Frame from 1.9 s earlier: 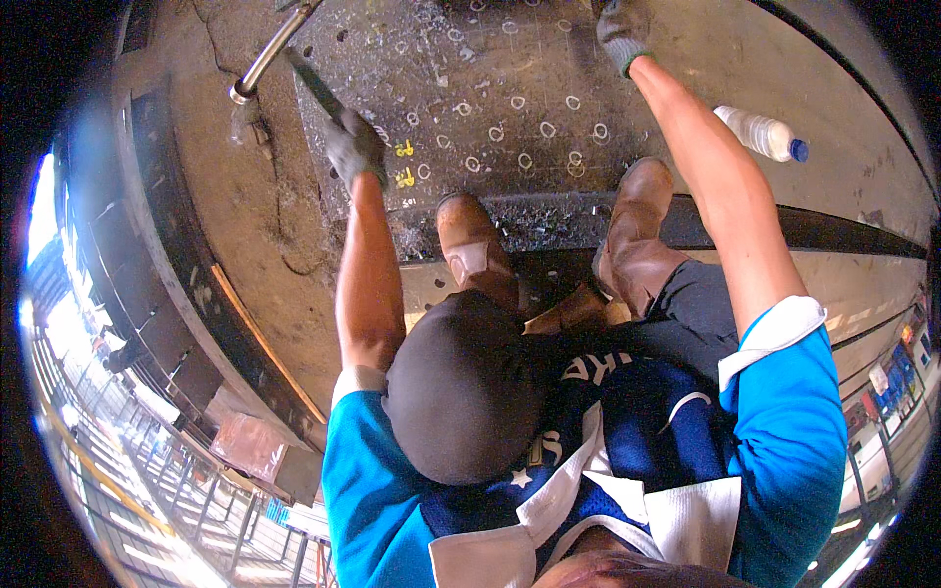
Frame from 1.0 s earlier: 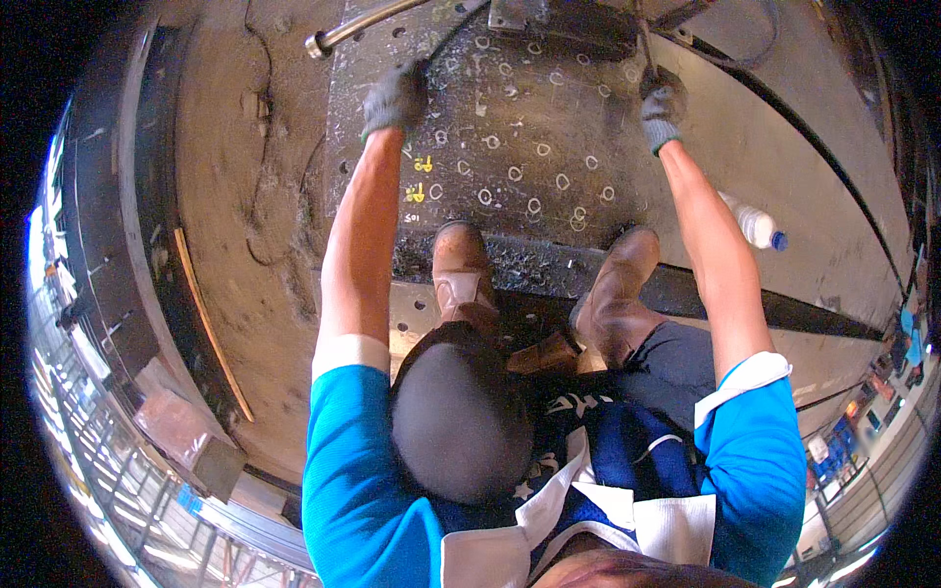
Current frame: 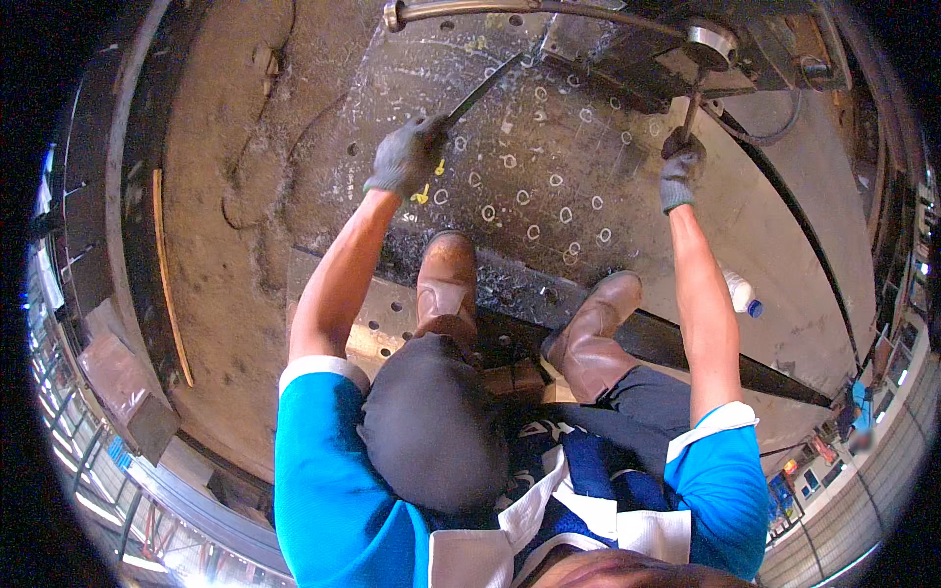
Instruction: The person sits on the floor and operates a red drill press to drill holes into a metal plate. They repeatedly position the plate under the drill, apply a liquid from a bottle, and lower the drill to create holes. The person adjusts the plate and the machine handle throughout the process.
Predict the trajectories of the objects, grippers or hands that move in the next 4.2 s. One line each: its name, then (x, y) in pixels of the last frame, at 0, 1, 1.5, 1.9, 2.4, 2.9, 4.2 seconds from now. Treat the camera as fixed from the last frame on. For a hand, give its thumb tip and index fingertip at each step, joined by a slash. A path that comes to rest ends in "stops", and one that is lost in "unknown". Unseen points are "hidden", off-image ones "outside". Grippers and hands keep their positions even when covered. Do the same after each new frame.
flat metal strip: (482, 90) (493, 42) (459, 119) (494, 179) (433, 89) (435, 36) (496, 191)
red magnetic drill press with feed handle: (669, 44) (665, 45) (662, 45) (653, 46) (659, 42) (671, 47) (646, 35)
left hand: (437, 136)/(440, 124) (461, 74)/(458, 73) (420, 163)/(422, 153) (450, 205)/(458, 196) (429, 134)/(423, 130) (442, 52)/(437, 53) (428, 202)/(432, 193)
right hand: (659, 128)/(655, 126) (663, 128)/(661, 134) (673, 133)/(667, 133) (663, 131)/(656, 135) (668, 130)/(660, 135) (666, 126)/(658, 131) (721, 150)/(717, 160)

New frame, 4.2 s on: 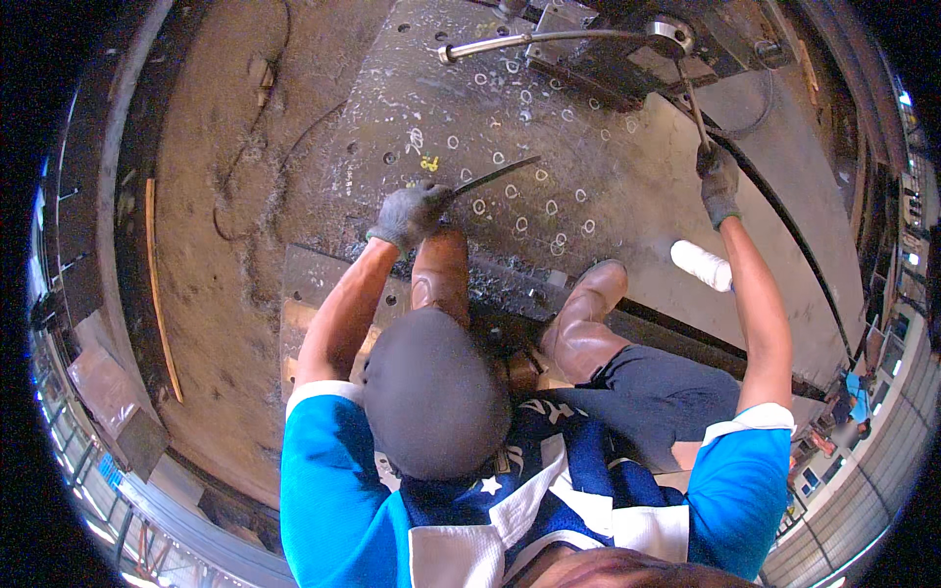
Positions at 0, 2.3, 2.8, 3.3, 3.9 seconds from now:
flat metal strip: (493, 175) hidden (389, 187) stops
red magnetic drill press with feed handle: (632, 41) (627, 24) (701, 64) (719, 68) (721, 73)
right hand: (704, 146)/(701, 156) (777, 175)/(775, 163) (770, 204)/(771, 189) (766, 215)/(769, 205) (775, 220)/(782, 203)

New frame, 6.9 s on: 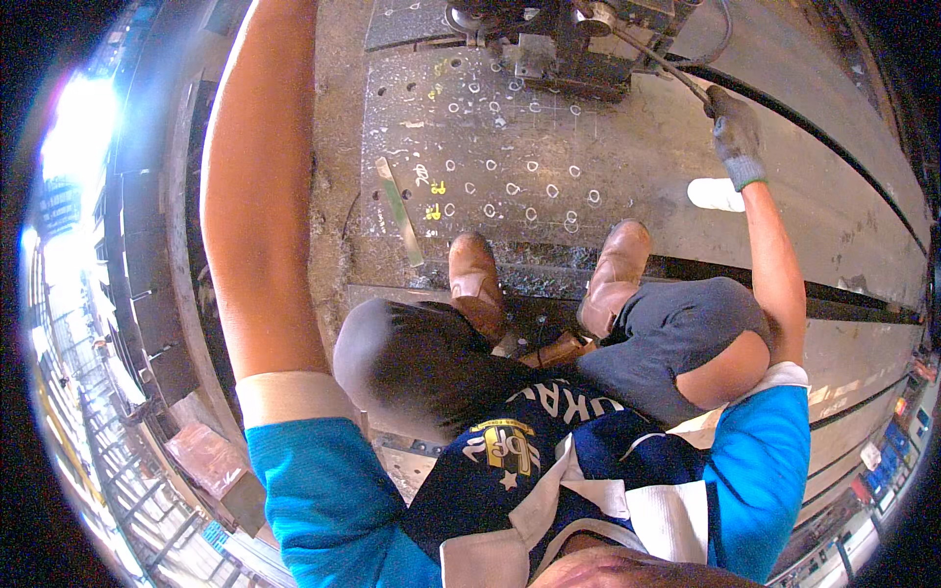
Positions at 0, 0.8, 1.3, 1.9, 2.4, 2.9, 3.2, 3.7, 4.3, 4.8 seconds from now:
red magnetic drill press with feed handle: (559, 26) (568, 13) (564, 10) outside (508, 9) outside outside outside (567, 31) (564, 33)
right hand: (711, 118)/(712, 108) (682, 8)/(671, 5) (674, 5)/(667, 5) (796, 172)/(784, 155) outside (338, 17)/(340, 21) (332, 18)/(340, 21) (333, 19)/(333, 20) (790, 102)/(783, 101) (753, 107)/(765, 120)

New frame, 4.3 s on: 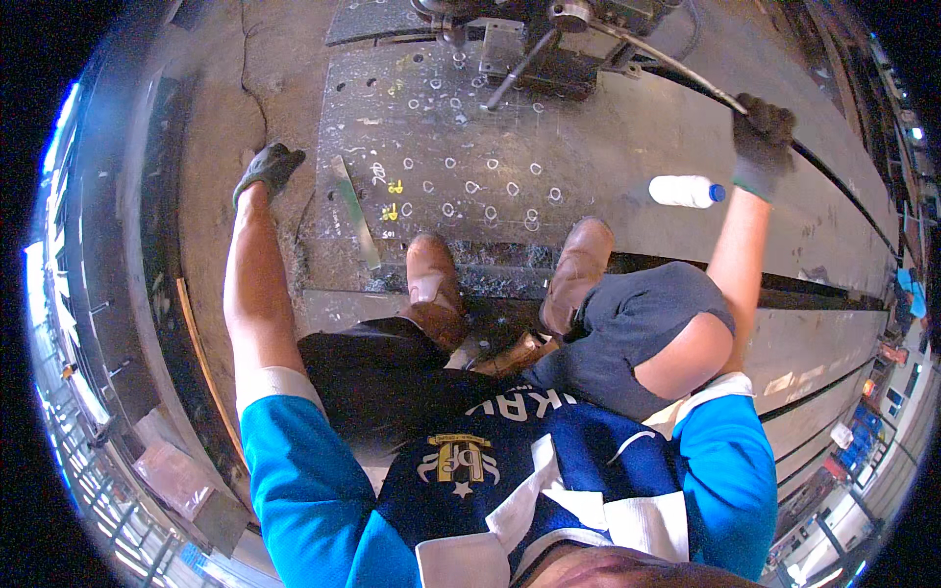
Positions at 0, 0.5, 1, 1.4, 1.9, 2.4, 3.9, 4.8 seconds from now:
red magnetic drill press with feed handle: (537, 26) (533, 27) (571, 42) (565, 49) (562, 43) (550, 36) (540, 34) (525, 43)
left hand: (302, 154)/(288, 161) (330, 148)/(316, 140) (452, 91)/(462, 69) (445, 80)/(434, 57) (496, 140)/(506, 97) (756, 110)/(767, 78) unknown
right hand: (760, 101)/(752, 100) (721, 105)/(731, 118) (732, 141)/(747, 155) (734, 142)/(744, 152) (771, 139)/(780, 149) (767, 99)/(770, 88) (697, 159)/(695, 148) (711, 172)/(713, 164)

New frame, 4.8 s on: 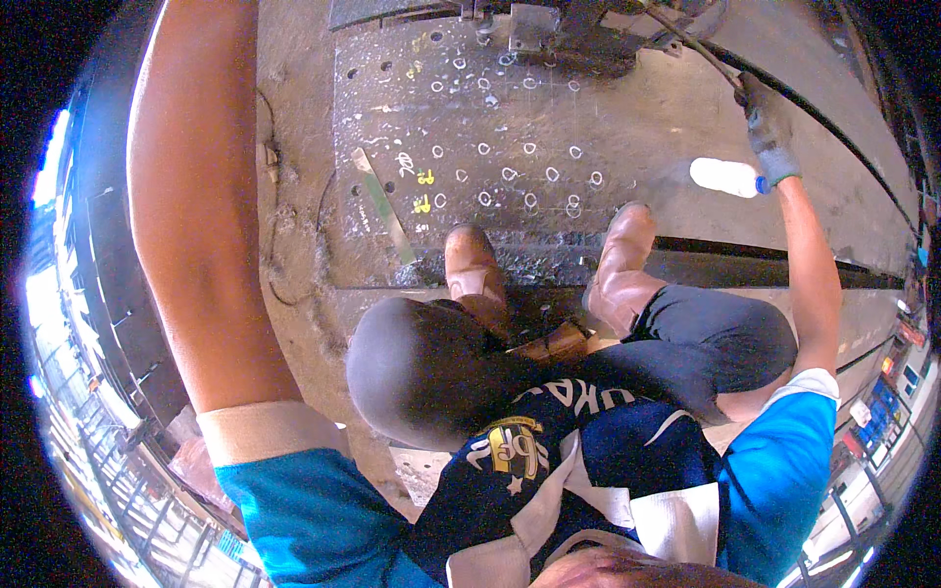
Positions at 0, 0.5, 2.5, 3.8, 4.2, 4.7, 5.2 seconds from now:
plastic bottle of white liquid with blue cap: (728, 178) (728, 178) (728, 178) (703, 166) (607, 115) (547, 89) (568, 144)
red magnetic drill press with feed handle: (566, 21) (562, 21) (561, 14) outside outside outside outside
right hand: (749, 151)/(750, 142) (752, 151)/(757, 144) outside (717, 153)/(716, 154) (667, 104)/(646, 96) (563, 111)/(544, 95) (568, 118)/(554, 128)

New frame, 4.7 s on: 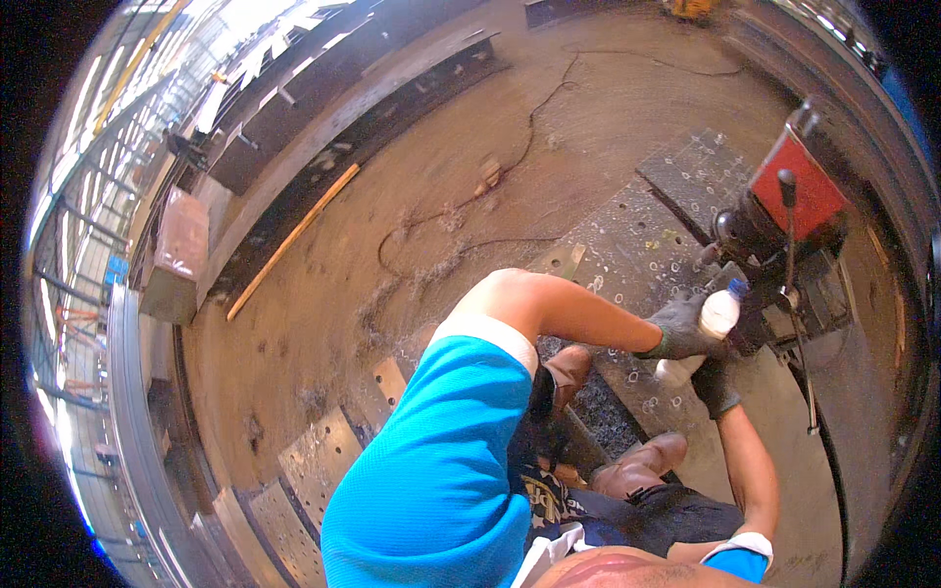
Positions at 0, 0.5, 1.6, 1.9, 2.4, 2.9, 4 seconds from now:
plastic bottle of white liquid with blue cap: (713, 320) (685, 366) (675, 388) (674, 383) (673, 380) (672, 379) (684, 376)
left hand: (718, 345)/(715, 304) (800, 138)/(774, 122) (708, 139)/(699, 122) (710, 141)/(701, 125) (723, 167)/(706, 143) (725, 166)/(700, 152) (732, 171)/(711, 153)
right hand: (708, 340)/(705, 325) (700, 351)/(688, 349) (693, 354)/(678, 353) (688, 349)/(673, 348) (688, 356)/(671, 356) (688, 357)/(671, 356) (701, 364)/(685, 355)

